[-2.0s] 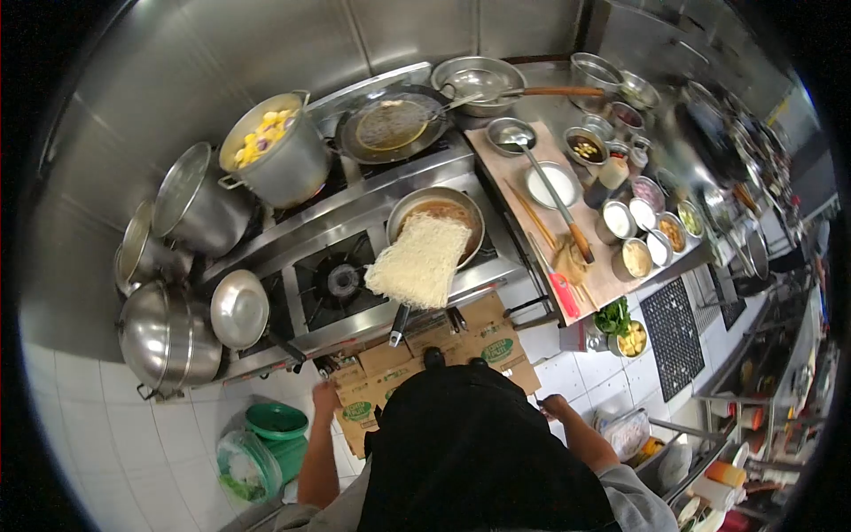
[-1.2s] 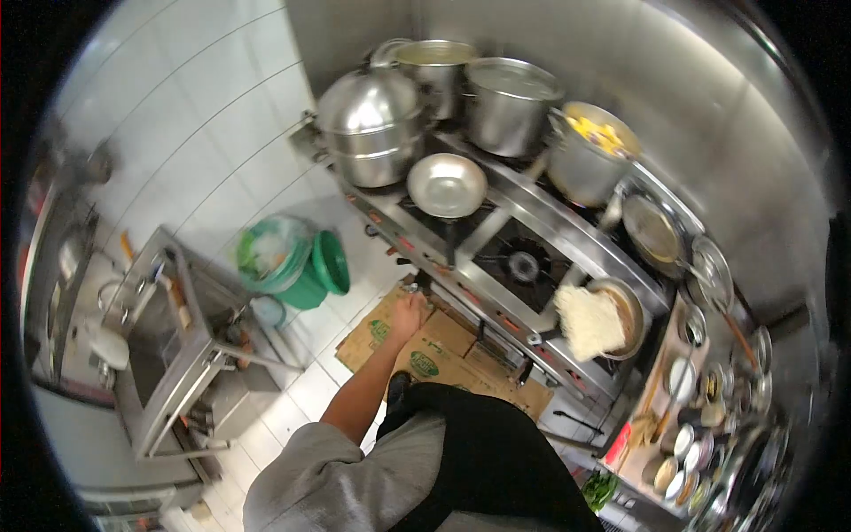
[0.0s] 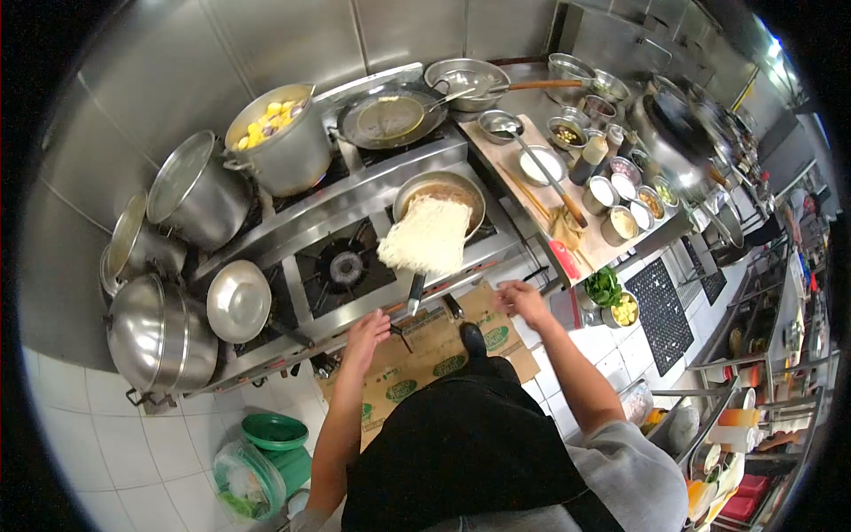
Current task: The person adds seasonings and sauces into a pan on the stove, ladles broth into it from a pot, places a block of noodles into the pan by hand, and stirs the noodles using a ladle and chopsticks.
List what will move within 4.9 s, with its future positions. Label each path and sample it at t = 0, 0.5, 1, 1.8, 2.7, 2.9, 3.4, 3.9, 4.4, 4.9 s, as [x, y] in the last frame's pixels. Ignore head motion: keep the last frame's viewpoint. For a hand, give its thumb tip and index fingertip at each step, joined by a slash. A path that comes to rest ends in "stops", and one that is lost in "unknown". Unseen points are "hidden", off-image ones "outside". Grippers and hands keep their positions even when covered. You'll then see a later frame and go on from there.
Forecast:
block of white noodles: [427, 237] [425, 233] [421, 212] [412, 197] [376, 191] [373, 196] [376, 206] [374, 207] [366, 215] [358, 218]
steel ladle with wooden handle: [547, 174] [547, 174] [545, 172] [546, 154] [483, 224] [492, 219] [493, 216] [499, 203] [493, 228] [484, 246]
left hand: [375, 311]/[381, 314] [408, 244]/[402, 251] [403, 207]/[397, 210] [403, 185]/[385, 183] [358, 179]/[341, 176] [354, 189]/[338, 185] [351, 206]/[333, 203] [350, 212]/[335, 209] [341, 220]/[326, 217] [333, 223]/[318, 221]
right hand: [503, 288]/[497, 288] [460, 251]/[449, 256] [570, 193]/[576, 181] [571, 206]/[573, 194] [510, 262]/[513, 254] [514, 264]/[517, 253] [519, 250]/[516, 259] [527, 234]/[531, 235] [510, 258]/[514, 253] [499, 253]/[492, 259]

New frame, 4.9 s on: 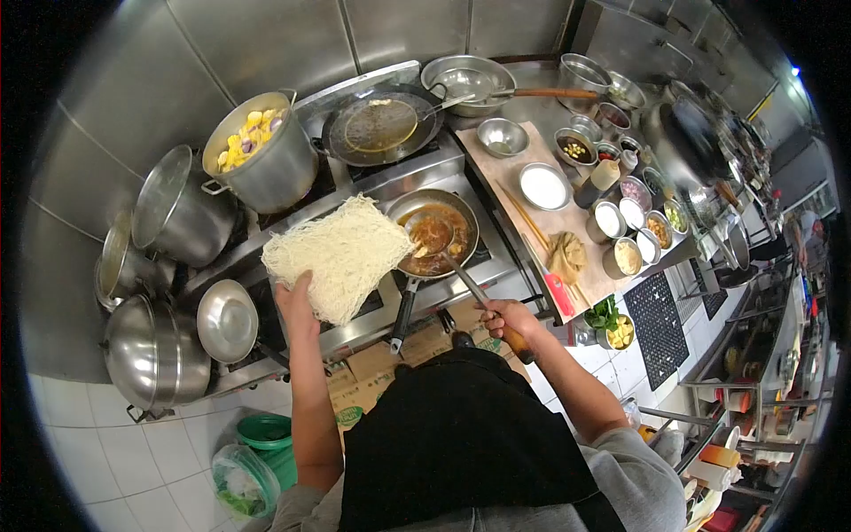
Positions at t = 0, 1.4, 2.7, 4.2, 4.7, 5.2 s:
block of white noodles: [338, 257] [402, 258] [398, 259] [405, 260] [401, 257] [409, 257]
steel ladle with wooden handle: [472, 286] [476, 254] [484, 260] [470, 256] [490, 266] [460, 255]
left hand: [308, 272]/[294, 263] [386, 262]/[381, 260] [389, 261]/[381, 261] [393, 260]/[381, 259] stops
right hand: [487, 302]/[479, 307] [501, 272]/[498, 280] [511, 284]/[519, 296] [490, 281]/[498, 290] [516, 298]/[524, 305] [478, 282]/[484, 277]

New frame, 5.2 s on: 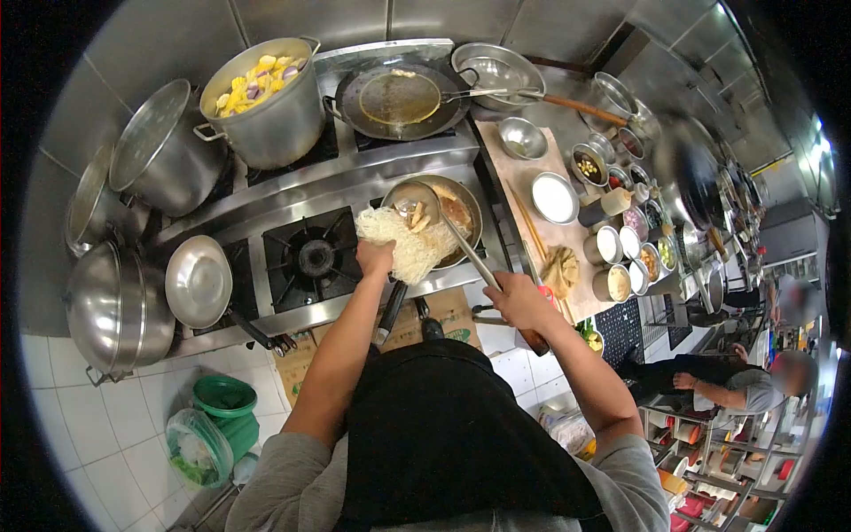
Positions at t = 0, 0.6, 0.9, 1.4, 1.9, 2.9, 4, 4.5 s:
block of white noodles: [407, 243] [408, 239] [413, 237] [412, 240] [424, 237] [410, 238] [445, 200] [449, 208]
steel ladle with wooden handle: [473, 258] [490, 262] [486, 247] [496, 249] [483, 260] [495, 271] [547, 205] [535, 181]
left hand: [393, 241]/[377, 236] [392, 240]/[377, 235] [392, 238]/[381, 235] [391, 236]/[381, 232] [396, 230]/[387, 223] [386, 236]/[370, 229] [458, 205]/[443, 193] [469, 214]/[451, 205]
right hand: [488, 290]/[493, 284] [520, 312]/[523, 296] [511, 290]/[516, 271] [517, 298]/[524, 285] [504, 302]/[510, 281] [518, 310]/[519, 315] [565, 224]/[568, 231] [570, 212]/[564, 198]

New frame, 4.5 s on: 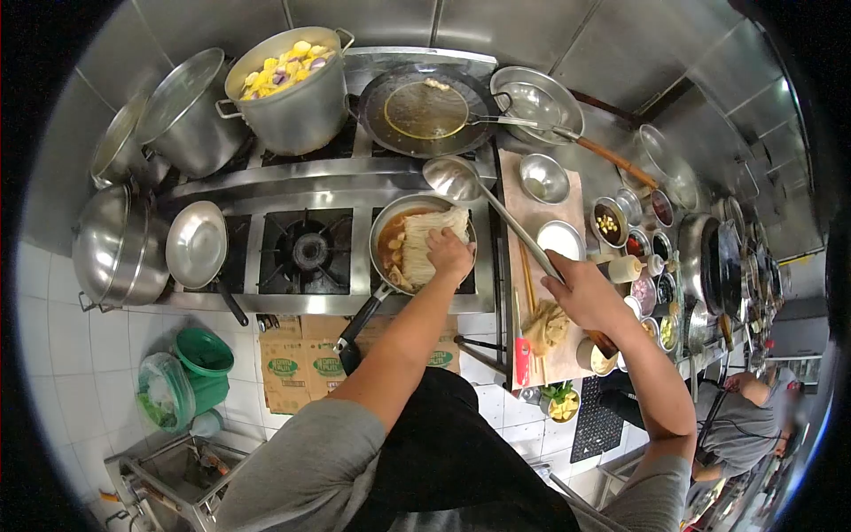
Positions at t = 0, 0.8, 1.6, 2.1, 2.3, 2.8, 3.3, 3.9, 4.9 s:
block of white noodles: [425, 242] [348, 285] stops
steel ladle with wooden handle: [521, 235] [462, 296] [452, 302] [447, 316] [449, 326] [434, 313] [448, 295] [441, 273] [456, 280]
frying pan with brown broth: [422, 245] [415, 249] [395, 258] [409, 254] stops
left hand: [463, 247]/[446, 234] [375, 313]/[370, 310] [346, 321]/[352, 331] [357, 321]/[361, 328] [340, 327]/[344, 335] [307, 354]/[302, 363] stops
right hand: [550, 279]/[550, 261] [480, 342]/[491, 316] [456, 352]/[473, 323] [455, 371]/[474, 346] [456, 375]/[472, 352] [445, 360]/[462, 337] [455, 344]/[475, 321] [449, 314]/[466, 290] [463, 324]/[480, 299]

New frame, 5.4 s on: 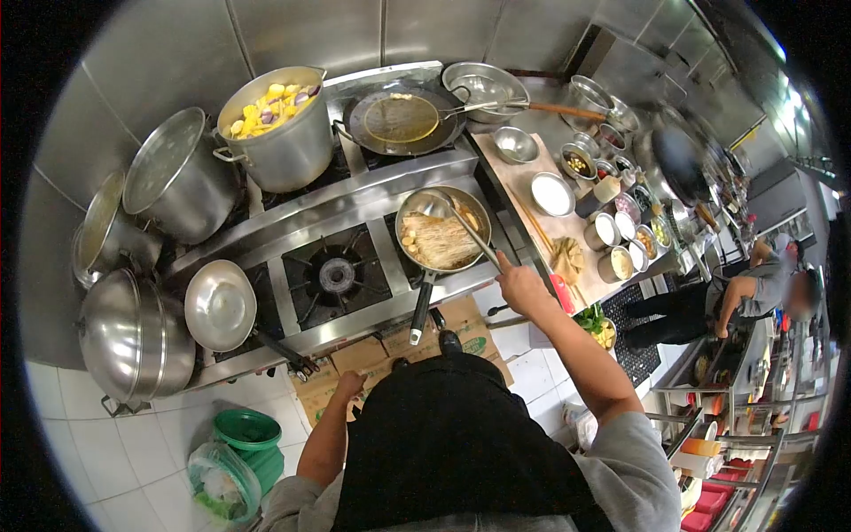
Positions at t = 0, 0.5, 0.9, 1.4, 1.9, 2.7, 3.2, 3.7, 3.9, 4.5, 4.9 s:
steel ladle with wooden handle: [479, 242] [480, 268] [487, 278] [498, 271] [508, 255] [508, 259] [499, 248] [486, 242] [487, 236] [471, 252] [475, 248]
left hand: [364, 374]/[361, 388] [361, 377]/[358, 390] [361, 378]/[357, 391] [363, 372]/[359, 384] [366, 370]/[363, 384] [370, 374]/[365, 385] [367, 361]/[364, 374] [364, 378]/[357, 389] [361, 375]/[360, 388] [357, 381]/[355, 394] [357, 392]/[352, 403]
right hand: [499, 281]/[502, 254] [502, 309]/[506, 284] [512, 318]/[515, 299] [525, 306]/[526, 286] [545, 290]/[540, 266] [530, 303]/[533, 279] [512, 292]/[519, 267] [503, 281]/[505, 254] [503, 283]/[507, 255] [493, 299]/[495, 273] [506, 294]/[499, 264]

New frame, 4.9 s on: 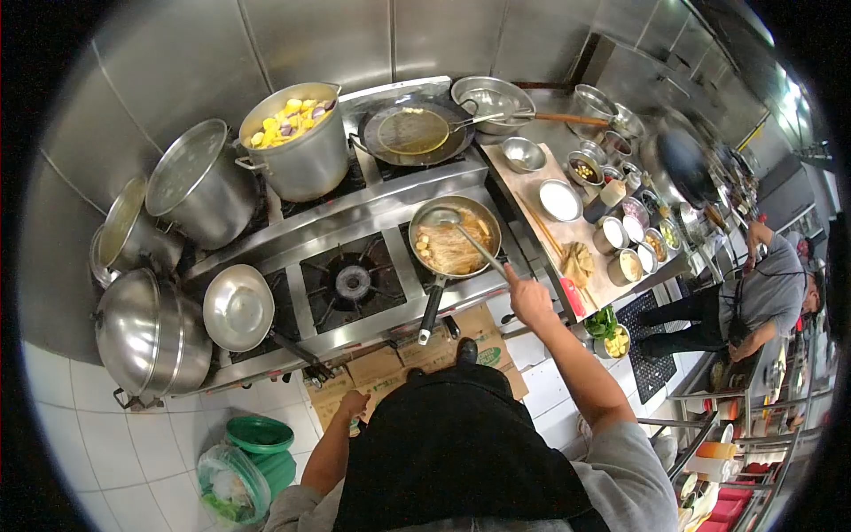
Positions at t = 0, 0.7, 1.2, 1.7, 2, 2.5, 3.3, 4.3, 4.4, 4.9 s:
steel ladle with wooden handle: [484, 251] [492, 244] [493, 248] [514, 241] [516, 234] [531, 217] [543, 220] [486, 290] [486, 298] [480, 279]
left hand: [371, 396]/[365, 407] [382, 385]/[379, 392] [374, 395]/[370, 408] [421, 381]/[419, 391] [432, 398]/[433, 402] [432, 399]/[433, 400] [419, 390]/[410, 397] [445, 319]/[453, 333] [432, 329]/[443, 343] [405, 360]/[414, 370]
right hand: [515, 295]/[508, 266] [519, 282]/[513, 254] [533, 280]/[519, 254] [558, 256]/[540, 237] [563, 240]/[537, 225] [567, 214]/[545, 211] [580, 232]/[564, 220] [507, 337]/[511, 310] [507, 338]/[511, 313] [494, 314]/[497, 294]

